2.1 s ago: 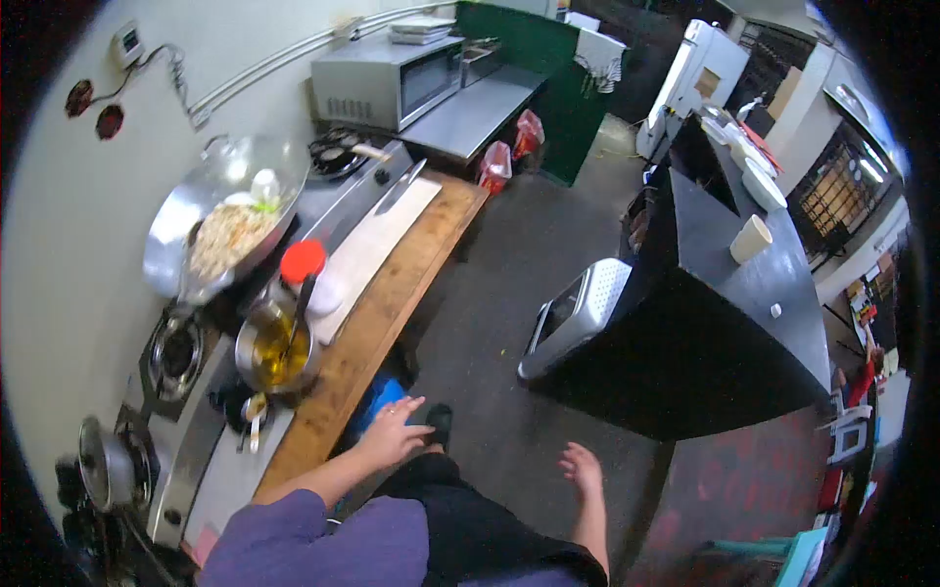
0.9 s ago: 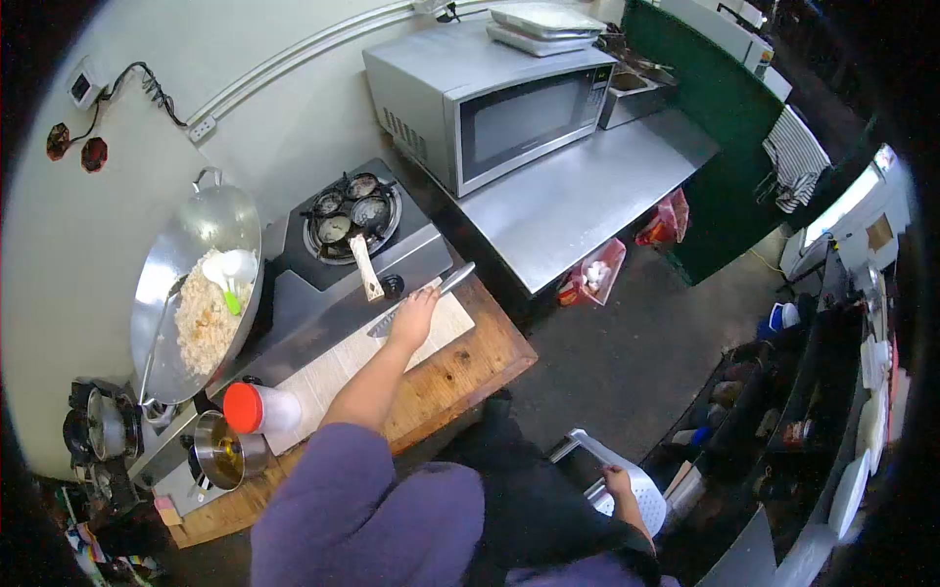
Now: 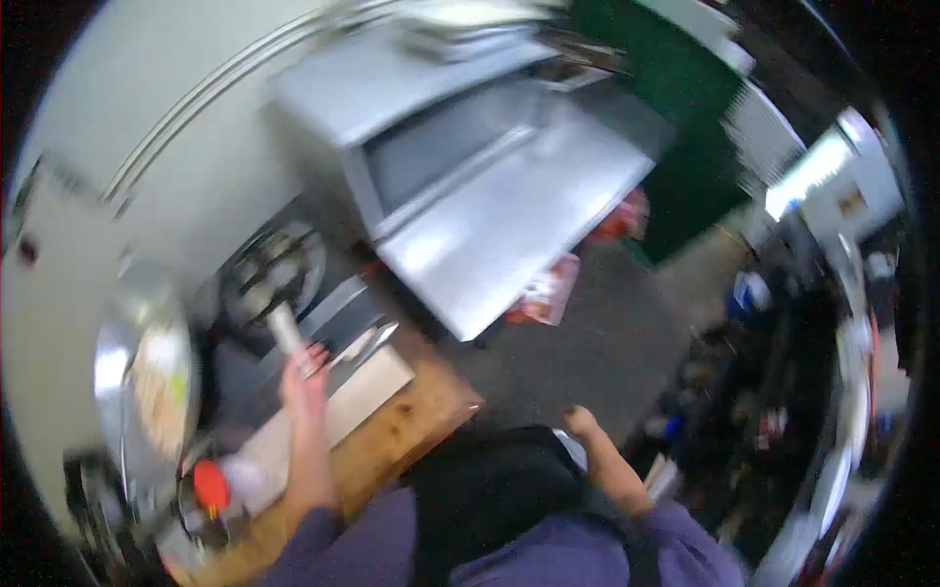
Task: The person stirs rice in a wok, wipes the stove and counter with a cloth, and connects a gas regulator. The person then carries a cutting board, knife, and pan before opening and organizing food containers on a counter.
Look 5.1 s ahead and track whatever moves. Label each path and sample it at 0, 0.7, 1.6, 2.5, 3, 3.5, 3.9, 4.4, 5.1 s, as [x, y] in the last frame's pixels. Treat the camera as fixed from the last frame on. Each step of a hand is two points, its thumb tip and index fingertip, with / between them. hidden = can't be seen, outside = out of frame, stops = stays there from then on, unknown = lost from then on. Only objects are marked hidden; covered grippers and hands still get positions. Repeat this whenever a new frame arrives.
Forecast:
left hand: [293, 355]/[306, 343] [606, 191]/[604, 167] [750, 129]/[736, 110] [778, 226]/[776, 225] [793, 199]/[794, 196] [786, 181]/[784, 178] [808, 206]/[809, 205] [824, 246]/[825, 249] [822, 288]/[828, 296]
right hand: [559, 417]/[558, 414] [663, 406]/[663, 407] [705, 361]/[703, 361] [791, 251]/[794, 251] [807, 293]/[805, 301] [801, 294]/[799, 297] [812, 275]/[810, 277] [808, 278]/[807, 281] [847, 281]/[849, 291]

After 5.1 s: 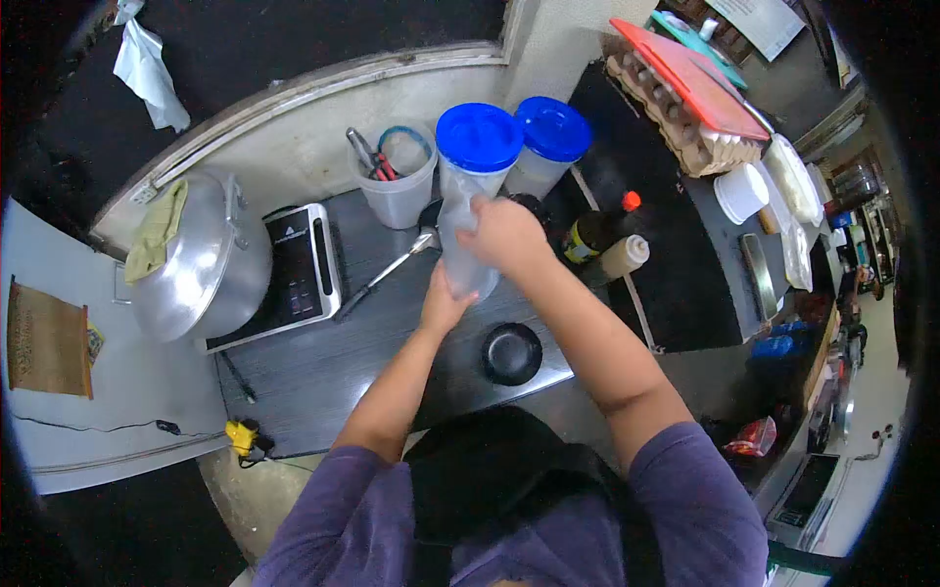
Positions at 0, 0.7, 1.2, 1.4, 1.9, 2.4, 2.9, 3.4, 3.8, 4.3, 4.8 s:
clear plastic bag of containers: [464, 242] [554, 177] [597, 159] [588, 164] [579, 165] [587, 173] stops
steel ladle: [388, 271] [388, 271] [388, 271] [388, 271] [388, 271] [388, 271] [388, 271] [396, 245] [394, 237] stops
left hand: [476, 295]/[444, 257] [554, 239]/[546, 210] [576, 206]/[569, 176] [565, 212]/[565, 184] [567, 211]/[558, 192] [531, 246]/[503, 232] [454, 267]/[451, 244] [384, 258]/[385, 249] [419, 252]/[420, 238] [457, 260]/[449, 251] [490, 354]/[480, 334]
right hand: [463, 235]/[478, 206] [588, 198]/[596, 179] [625, 154]/[633, 145] [612, 159]/[619, 154] [601, 156]/[609, 148] [602, 302]/[603, 292] [601, 336]/[609, 314] [590, 341]/[601, 315] [585, 347]/[599, 318] [590, 339]/[601, 314] [600, 323]/[602, 304]

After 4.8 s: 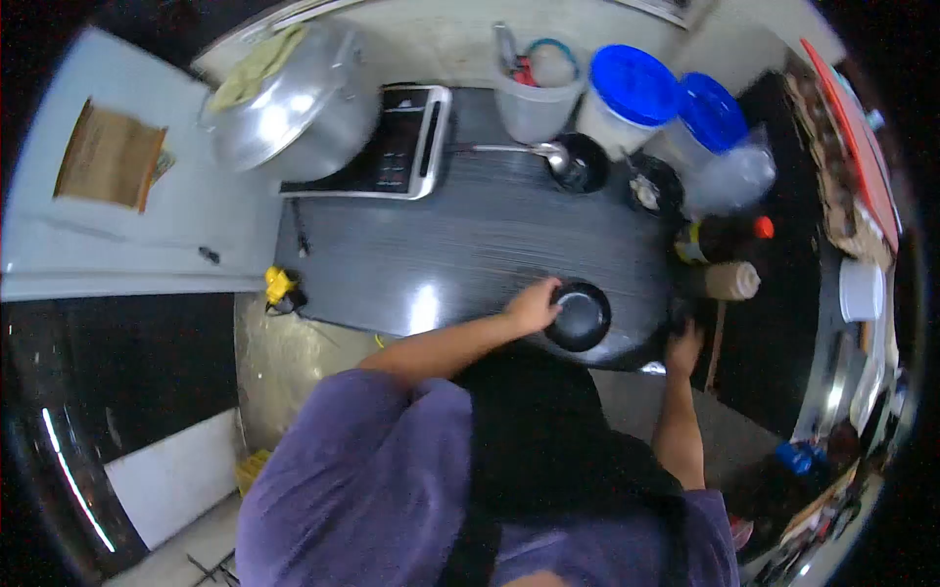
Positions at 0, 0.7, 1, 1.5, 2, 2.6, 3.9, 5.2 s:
small black plate: [577, 316] [484, 303] [549, 325] [594, 328] stops
teal cloth: [679, 316] [565, 341] [564, 373] [657, 365] hidden hidden hidden hidden
black power plug: [303, 245] [303, 245] [303, 245] [303, 245] [303, 245] [304, 247] [302, 262] [297, 264]
left hand: [559, 306]/[558, 282] [449, 313]/[446, 288] [519, 332]/[531, 301] [577, 328]/[582, 304] [438, 343]/[436, 335] [265, 313]/[250, 293] [270, 303]/[257, 289] [274, 306]/[262, 294]
right hand: [675, 334]/[686, 316] [590, 350]/[587, 324] [582, 361]/[577, 342] [666, 372]/[679, 355] [642, 317]/[642, 299] [294, 241]/[281, 240] [291, 256]/[288, 251] [286, 254]/[284, 250]

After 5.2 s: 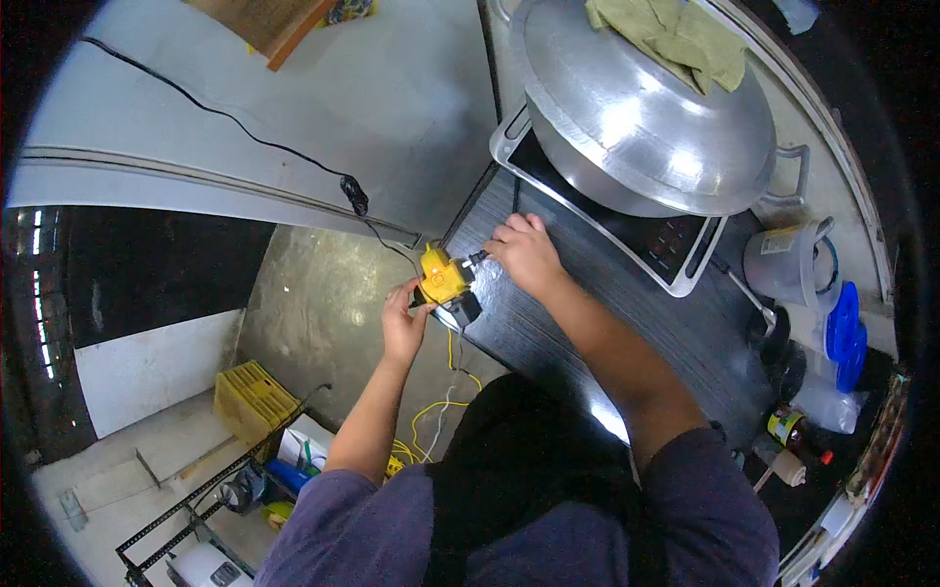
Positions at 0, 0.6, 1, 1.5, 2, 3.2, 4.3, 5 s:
small black plate: [702, 450] [702, 450] [702, 450] [702, 450] [707, 450] [677, 417] [648, 505] [614, 552]
teal cloth: hidden hidden hidden [723, 476] [723, 476] [723, 476] [681, 534] [622, 581]
yellow multi-socket adapter: [442, 276] [441, 275] [442, 273] [452, 282] [512, 354] hidden hidden hidden
left hand: [430, 307]/[419, 283] [431, 306]/[420, 281] [434, 304]/[422, 280] [435, 305]/[423, 279] [509, 345]/[521, 335] unknown
right hand: [494, 258]/[490, 249] [500, 258]/[495, 256] [491, 265]/[490, 261] [496, 291]/[485, 270] [711, 495]/[710, 497] [704, 469]/[708, 465] [673, 540]/[670, 538] [623, 578]/[616, 579]

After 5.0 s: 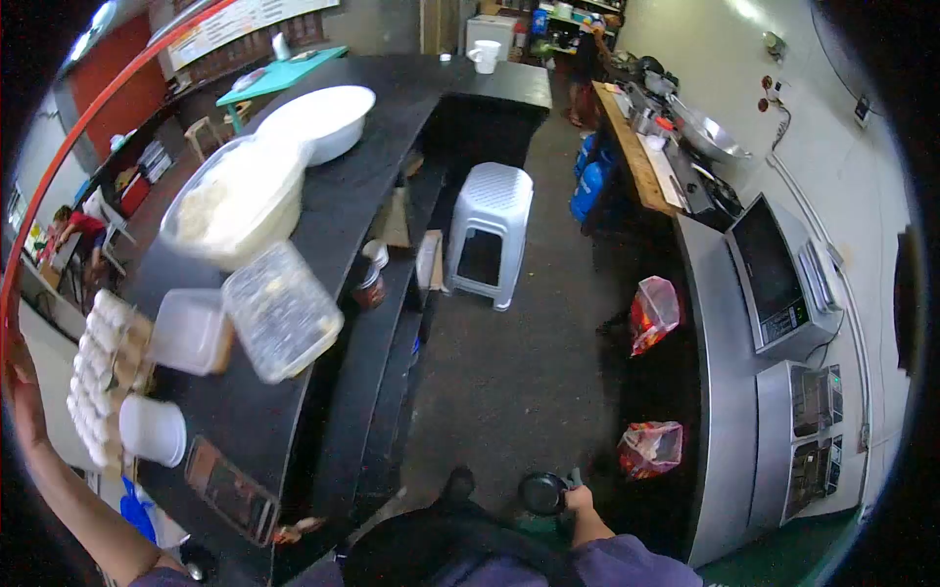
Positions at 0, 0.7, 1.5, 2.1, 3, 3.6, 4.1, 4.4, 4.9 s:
small black plate: [542, 493] [578, 322] [633, 180] [583, 110] [543, 54] [540, 51] [533, 35] [520, 31] [513, 24]
teal cloth: [574, 477] [603, 316] [643, 182] [589, 110] [549, 55] [545, 43] [542, 36] [528, 32] [519, 23]
red cutting board: [81, 125] outside outside outside [504, 12] [495, 10] stops
steel kitchen knife: [188, 15] outside outside outside [514, 6] [503, 5] stops
right hand: [562, 491]/[570, 492] [598, 325]/[599, 330] [644, 183]/[643, 187] [591, 108]/[592, 112] [549, 52]/[549, 55] [547, 51]/[547, 53] [539, 34]/[539, 36] [526, 30]/[526, 32] [517, 23]/[518, 23]

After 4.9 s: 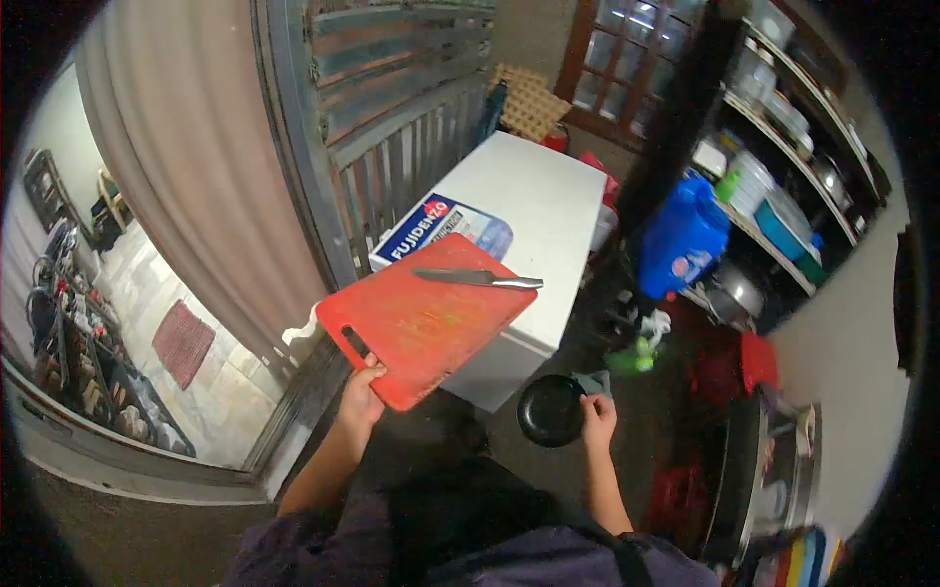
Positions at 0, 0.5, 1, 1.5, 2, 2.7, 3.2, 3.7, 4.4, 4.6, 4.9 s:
small black plate: [552, 411] [517, 276] hidden hidden hidden hidden hidden hidden hidden hidden hidden
teal cloth: [593, 384] [549, 258] hidden hidden hidden hidden hidden hidden hidden hidden hidden
red cutting board: [426, 318] [454, 230] [435, 261] [435, 261] hidden hidden hidden hidden hidden hidden hidden
steel kitchen knife: [477, 277] [479, 181] [463, 212] hidden hidden hidden hidden hidden hidden hidden hidden
left hand: [381, 371]/[388, 341] [445, 283]/[444, 276] [390, 354]/[384, 350] outside outside outside unknown
right hand: [582, 399]/[585, 406] [554, 274]/[557, 259] [423, 366]/[408, 366] [366, 527]/[356, 530] [333, 534]/[329, 532] outside outside unknown

